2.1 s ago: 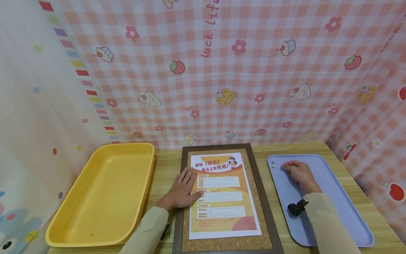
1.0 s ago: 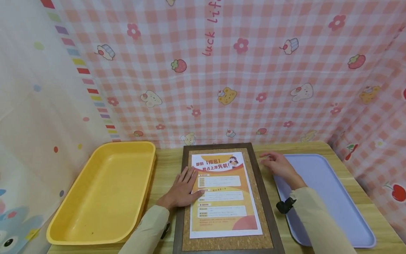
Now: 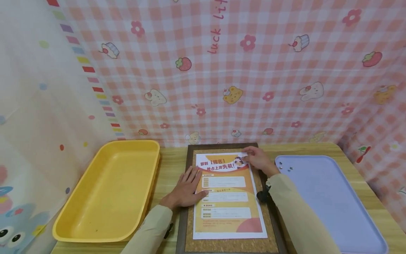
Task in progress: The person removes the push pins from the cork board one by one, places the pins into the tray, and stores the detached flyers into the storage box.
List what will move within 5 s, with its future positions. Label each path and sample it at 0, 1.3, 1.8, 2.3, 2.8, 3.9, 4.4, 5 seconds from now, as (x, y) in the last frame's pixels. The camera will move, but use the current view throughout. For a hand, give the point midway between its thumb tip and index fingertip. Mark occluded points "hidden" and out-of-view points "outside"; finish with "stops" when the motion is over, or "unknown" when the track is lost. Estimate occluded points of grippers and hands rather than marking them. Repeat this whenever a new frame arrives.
left hand: (203, 177) (204, 177) (204, 177) (204, 177) (203, 177) (201, 172) (200, 173) (196, 173)
right hand: (240, 153) (240, 152) (239, 150) (238, 156) (239, 164) (241, 163) (240, 165) (239, 170)

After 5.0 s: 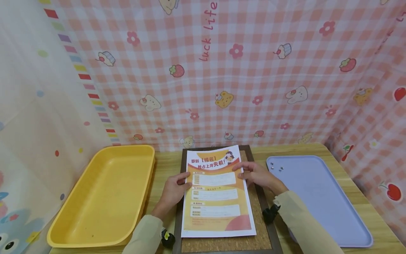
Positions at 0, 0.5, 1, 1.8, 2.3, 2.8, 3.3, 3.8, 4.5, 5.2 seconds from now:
orange and white printed flyer: (216, 188) (214, 185) (205, 181) (173, 177) (156, 176) (141, 175) (127, 174) (116, 179) (110, 184) (109, 189)
left hand: (191, 175) (188, 172) (180, 168) (151, 162) (132, 164) (120, 164) (108, 163) (99, 167) (95, 170) (94, 174)
right hand: (232, 170) (232, 164) (224, 162) (197, 167) (181, 165) (169, 165) (156, 165) (147, 167) (135, 175) (131, 179)

